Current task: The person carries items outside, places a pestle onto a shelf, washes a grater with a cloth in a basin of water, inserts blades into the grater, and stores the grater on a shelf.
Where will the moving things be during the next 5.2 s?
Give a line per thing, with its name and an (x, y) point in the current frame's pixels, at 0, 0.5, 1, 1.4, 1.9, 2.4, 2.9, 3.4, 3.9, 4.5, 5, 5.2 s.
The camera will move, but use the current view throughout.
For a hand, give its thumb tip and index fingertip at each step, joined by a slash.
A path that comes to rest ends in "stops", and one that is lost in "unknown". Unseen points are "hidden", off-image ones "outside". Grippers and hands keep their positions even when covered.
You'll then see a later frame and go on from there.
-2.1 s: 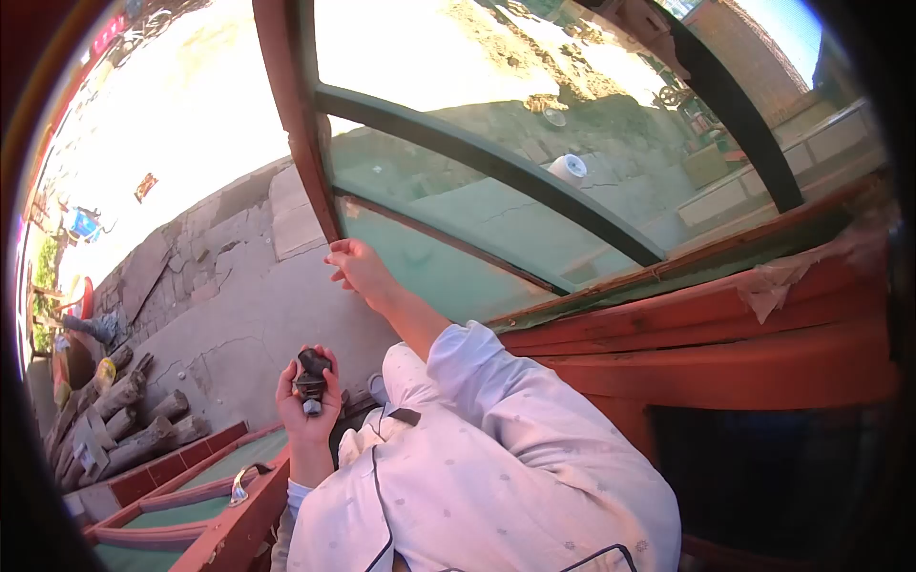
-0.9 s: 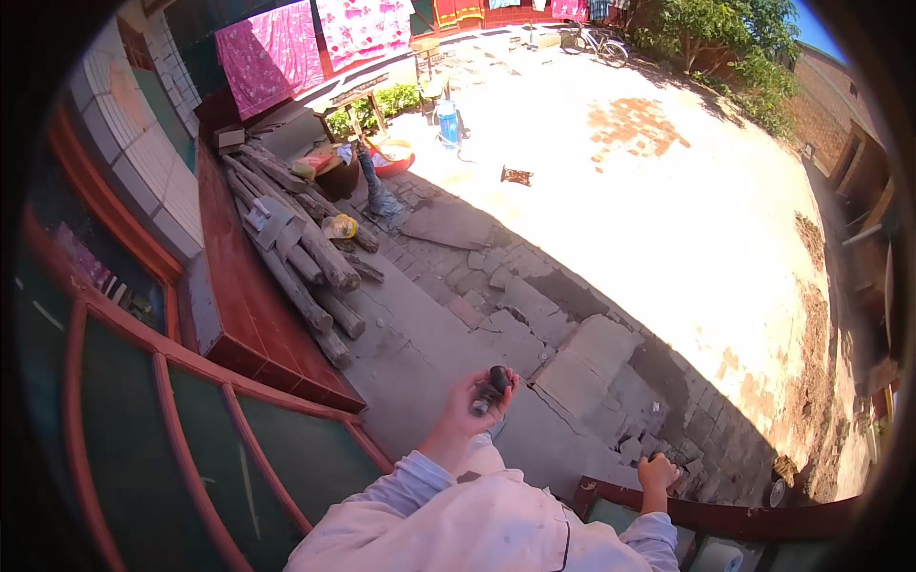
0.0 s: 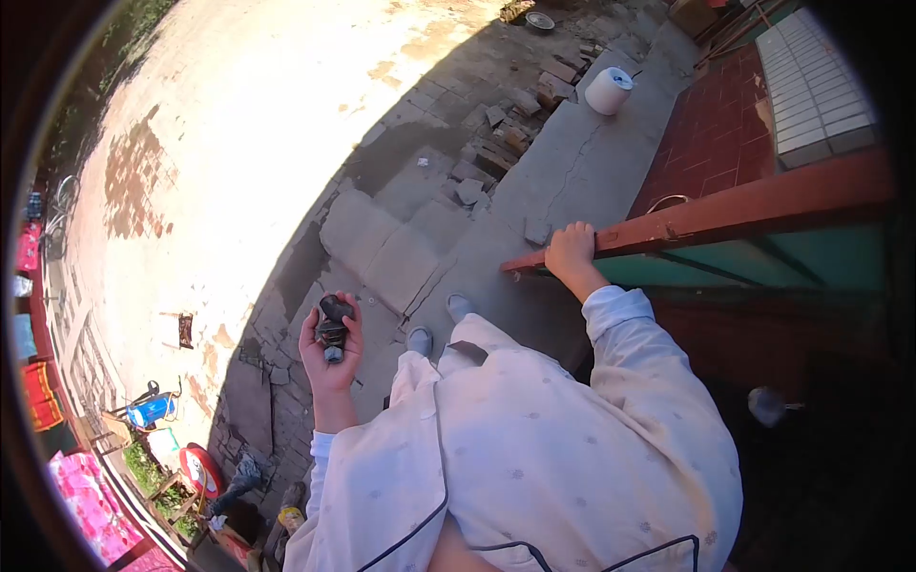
small black plastic fitting: (332, 326) (495, 216) (681, 135) (689, 79) (732, 47) (741, 42) (716, 11) (710, 10) outside outside outside outside
red-framed green screen door: (701, 250) (703, 391) stops
left hand: (313, 312)/(324, 296) (493, 195)/(510, 199) (678, 122)/(686, 131) (687, 69)/(693, 76) (737, 46)/(739, 48) (747, 32)/(749, 33) outside outside outside outside outside outside
right hand: (552, 249)/(561, 242) (573, 318)/(572, 315) (677, 148)/(680, 147) (702, 94)/(700, 95) (738, 52)/(732, 43) (736, 50)/(732, 45) (719, 12)/(717, 9) (712, 11)/(710, 8) outside (727, 1)/outside outside outside

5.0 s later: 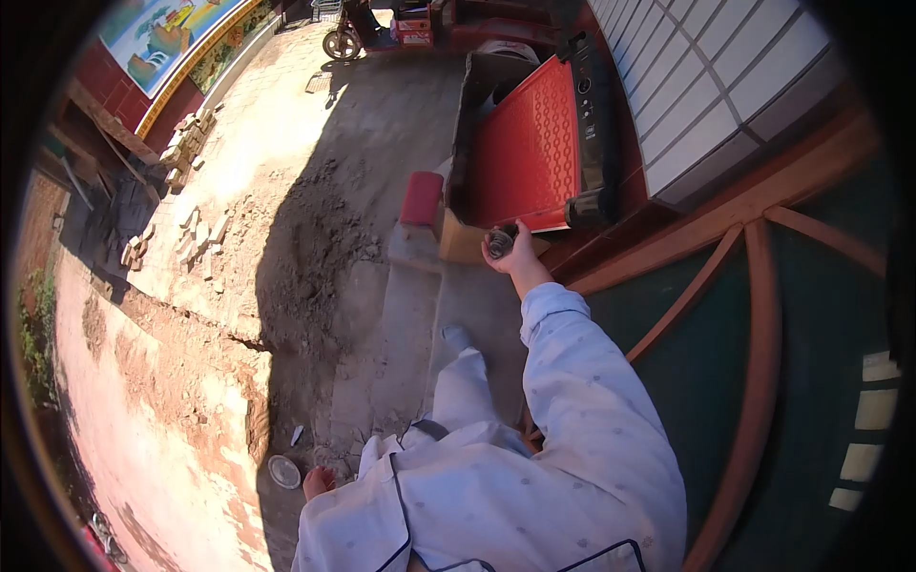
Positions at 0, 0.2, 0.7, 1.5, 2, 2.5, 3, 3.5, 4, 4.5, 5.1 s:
small black plastic fitting: (499, 242) (495, 206) (477, 210) hidden hidden hidden hidden hidden hidden hidden hidden
left hand: (317, 465)/(323, 465) (327, 483)/(334, 485) (342, 457)/(349, 460) (390, 539)/(393, 536) outside outside outside outside outside unknown
right hand: (518, 220)/(500, 225) (509, 187)/(495, 194) (481, 187)/(476, 199) (394, 273)/(391, 275) (328, 547)/(332, 545) (306, 571)/(310, 570) outside outside outside outside outside

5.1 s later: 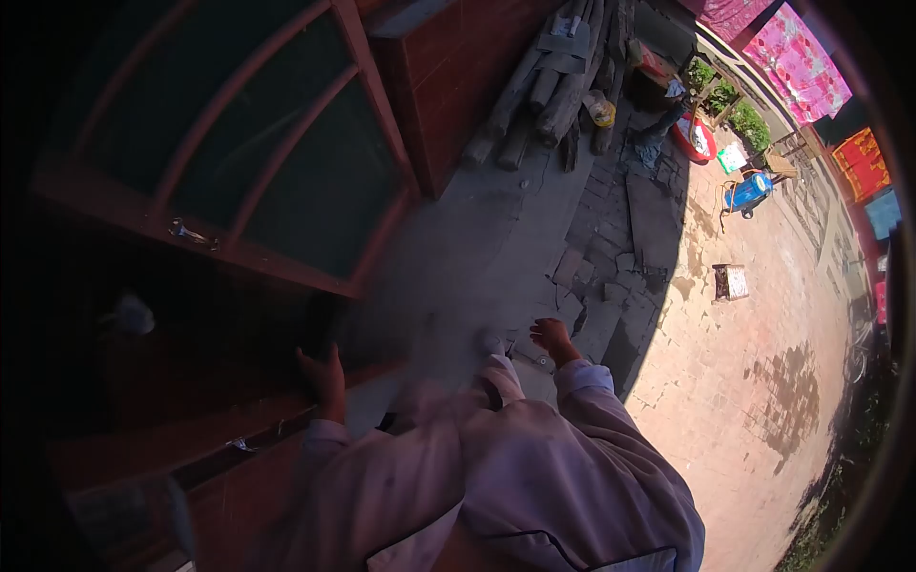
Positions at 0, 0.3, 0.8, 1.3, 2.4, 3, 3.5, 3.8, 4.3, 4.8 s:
red-framed green screen door: (215, 450) (227, 498) (254, 542) (185, 536) hidden hidden hidden hidden hidden hidden
left hand: (329, 345)/(299, 346) (337, 414)/(331, 417) (331, 475)/(335, 473) (197, 385)/(204, 383) (130, 257)/(132, 256) (126, 296)/(126, 293) (129, 312)/(132, 312) (103, 295)/(106, 296) (84, 382)/(84, 393) (83, 394)/(84, 401)
right hand: (535, 323)/(531, 322) (512, 283)/(506, 287) (322, 323)/(326, 326) (228, 286)/(232, 287) (239, 210)/(243, 212) (146, 217)/(151, 219) (123, 227)/(126, 229) (106, 246)/(107, 246) (89, 282)/(91, 282) (90, 295)/(92, 295)

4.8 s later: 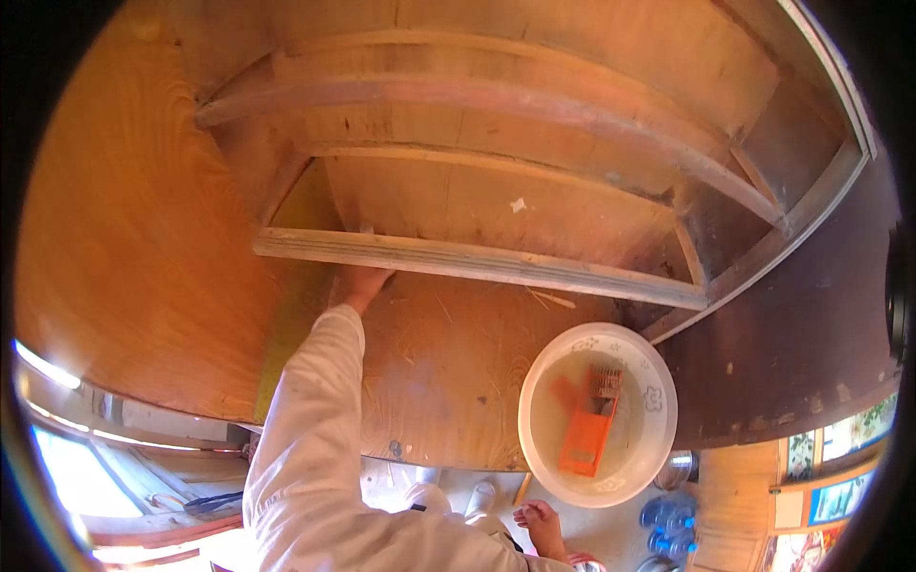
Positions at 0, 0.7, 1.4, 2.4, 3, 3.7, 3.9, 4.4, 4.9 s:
dark mortar with wooden pestle: (366, 232) (319, 495) (135, 384) (157, 296) (159, 291) hidden hidden hidden hidden
orange plastic grater: (587, 436) (587, 436) (587, 436) (587, 436) (587, 436) (587, 436) (587, 436) (573, 406) (562, 412)
white cloth with dark stripes: (608, 393) (608, 393) (608, 393) (608, 393) (608, 393) (608, 393) (608, 393) (598, 411) (598, 411)
left hand: (394, 253)/(381, 238) (342, 523)/(296, 500) (133, 396)/(113, 389) (164, 300)/(136, 300) (168, 306)/(158, 293) (180, 458)/(175, 451) (341, 489)/(341, 481) (583, 431)/(576, 401) (565, 424)/(557, 402)
right hand: (526, 508)/(522, 506) (506, 525)/(501, 524) (427, 507)/(425, 504) (409, 510)/(408, 508) (411, 509)/(410, 507) (461, 512)/(460, 503) (587, 456)/(588, 448) (603, 414)/(604, 404) (600, 417)/(606, 405)

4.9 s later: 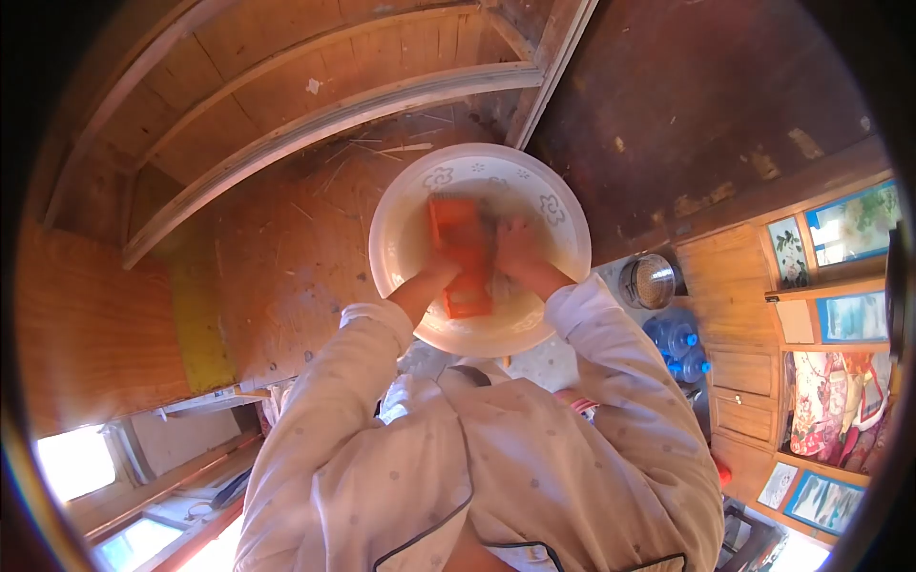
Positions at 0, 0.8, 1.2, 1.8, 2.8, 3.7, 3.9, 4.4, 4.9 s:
orange plastic grater: (461, 257) (472, 245) (470, 260) (452, 272) (457, 267) (453, 268) (465, 276) (459, 284) (458, 271)
white cloth with dark stripes: (501, 243) (503, 240) (492, 216) (496, 222) (498, 235) (490, 233) (465, 214) (482, 229) (488, 222)
left hand: (460, 269)/(447, 249) (471, 273)/(438, 246) (470, 257)/(463, 230) (448, 271)/(447, 262) (453, 270)/(451, 251) (448, 265)/(449, 249) (466, 265)/(467, 245) (459, 275)/(457, 252) (455, 266)/(454, 244)
right hand: (495, 249)/(500, 234) (505, 266)/(510, 238) (503, 201)/(500, 193) (525, 225)/(528, 198) (492, 212)/(500, 205) (502, 214)/(500, 207) (469, 213)/(470, 203) (476, 206)/(482, 201) (484, 196)/(488, 193)

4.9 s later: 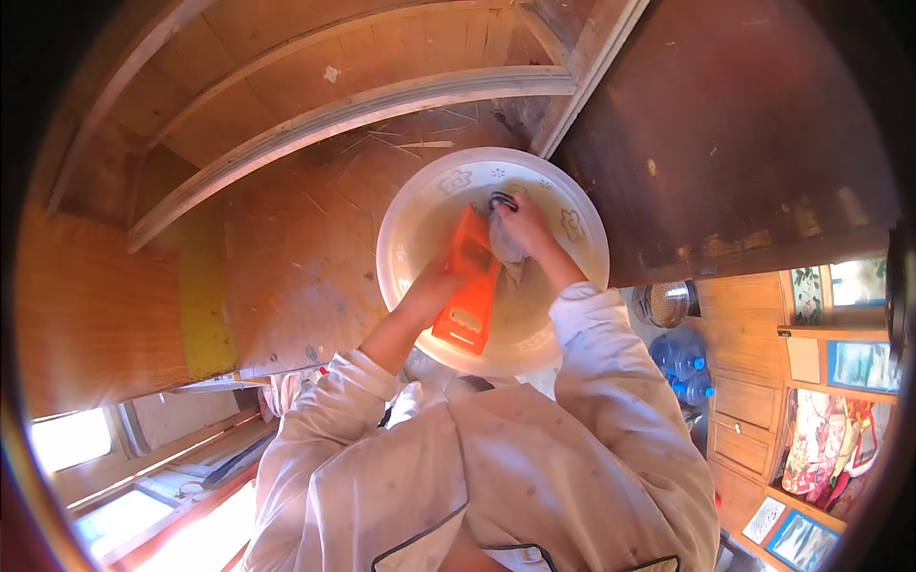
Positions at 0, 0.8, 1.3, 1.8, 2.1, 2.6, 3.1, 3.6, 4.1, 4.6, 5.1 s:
orange plastic grater: (468, 283) (466, 281) (465, 262) (451, 273) (468, 269) (464, 274) (475, 249) (273, 302) (240, 337) (325, 274) (399, 248)
white cloth with dark stripes: (504, 233) (517, 221) (503, 244) (467, 238) (485, 225) (509, 238) (507, 244) (504, 250) (501, 279) (501, 266) (501, 266)
orange grater blade inserts: hidden hidden hidden hidden hidden hidden hidden hidden (493, 242) (435, 262) (474, 207)
left hand: (465, 280)/(467, 255) (451, 259)/(470, 259) (421, 230)/(467, 223) (434, 245)/(466, 231) (450, 243)/(479, 234) (448, 258)/(472, 257) (475, 279)/(482, 256) (268, 342)/(277, 312) (224, 356)/(234, 337) (293, 292)/(309, 274) (392, 260)/(399, 235)
right hand: (502, 206)/(507, 202) (517, 253)/(528, 227) (502, 242)/(516, 220) (460, 238)/(476, 224) (475, 218)/(489, 210) (515, 226)/(531, 215) (496, 252)/(509, 223) (452, 258)/(465, 229) (500, 240)/(499, 238) (435, 266)/(435, 253) (503, 197)/(496, 190)

